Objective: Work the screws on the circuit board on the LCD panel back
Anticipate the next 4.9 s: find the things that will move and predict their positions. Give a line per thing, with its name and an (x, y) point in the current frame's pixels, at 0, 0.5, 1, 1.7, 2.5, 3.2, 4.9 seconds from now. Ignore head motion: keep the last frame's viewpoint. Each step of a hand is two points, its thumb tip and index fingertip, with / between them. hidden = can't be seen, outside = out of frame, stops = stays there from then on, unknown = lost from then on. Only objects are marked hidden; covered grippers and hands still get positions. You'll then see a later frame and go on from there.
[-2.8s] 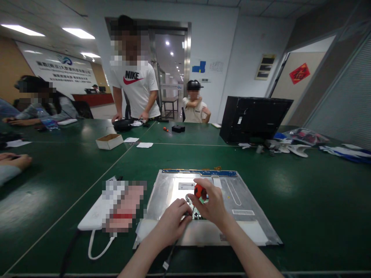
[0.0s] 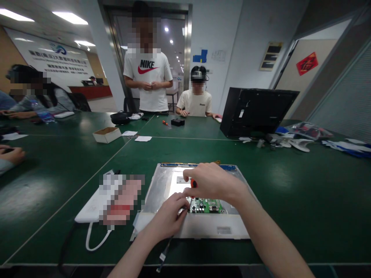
right hand: (184, 192)/(187, 183) (195, 191)/(187, 184) (187, 187)/(183, 178) (188, 182)/(189, 174) (191, 186)/(189, 177) (192, 185)/(192, 174) (192, 190)/(186, 177)

